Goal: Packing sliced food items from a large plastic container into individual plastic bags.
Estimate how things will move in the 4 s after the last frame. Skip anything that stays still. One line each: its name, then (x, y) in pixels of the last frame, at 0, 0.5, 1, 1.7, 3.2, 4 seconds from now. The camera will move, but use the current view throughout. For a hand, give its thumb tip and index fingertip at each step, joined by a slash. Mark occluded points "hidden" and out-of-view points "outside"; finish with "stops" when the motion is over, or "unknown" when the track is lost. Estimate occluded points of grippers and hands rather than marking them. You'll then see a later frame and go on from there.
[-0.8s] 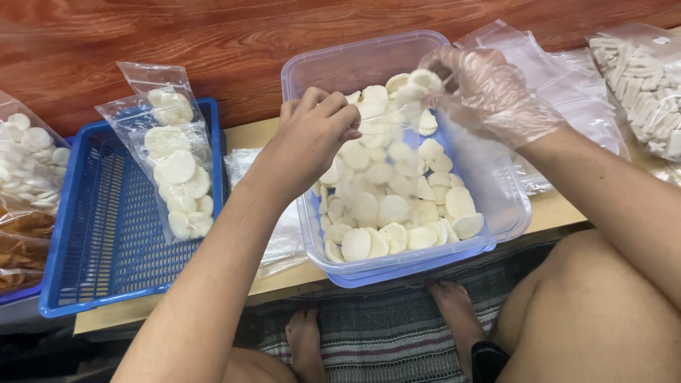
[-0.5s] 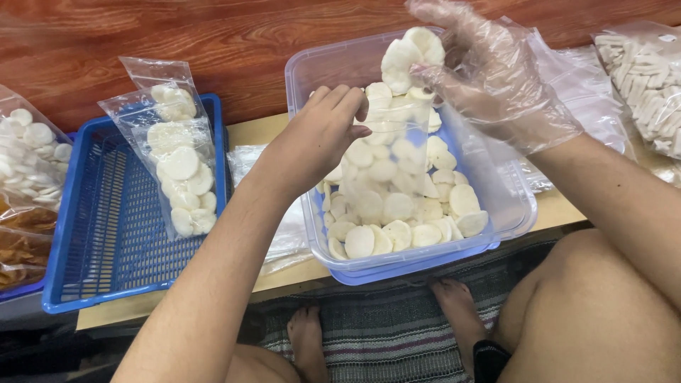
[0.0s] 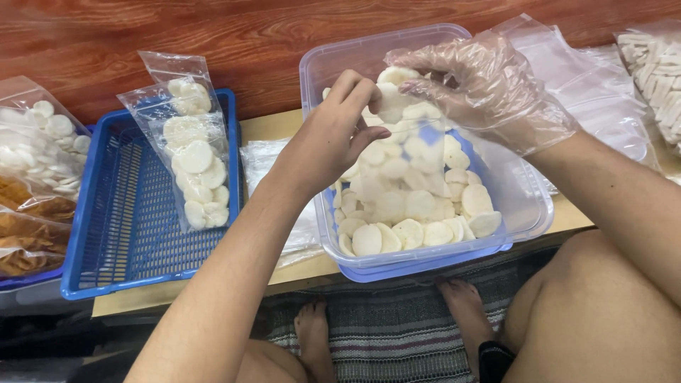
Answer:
clear zip bag with white slices: (396, 165) (395, 167) (393, 171) (390, 160) (391, 155) (381, 161)
handful of round white slices: (395, 91) (394, 103) (386, 165) (386, 159) hidden hidden
left hand: (384, 132)/(375, 111) (379, 137)/(377, 100) (373, 141)/(370, 109) (364, 126)/(366, 105) (375, 113)/(377, 93) (370, 131)/(379, 97)
right hand: (412, 90)/(397, 65) (400, 102)/(405, 88) (406, 94)/(397, 81) (411, 192)/(387, 170) (390, 162)/(386, 159) (441, 192)/(423, 172)

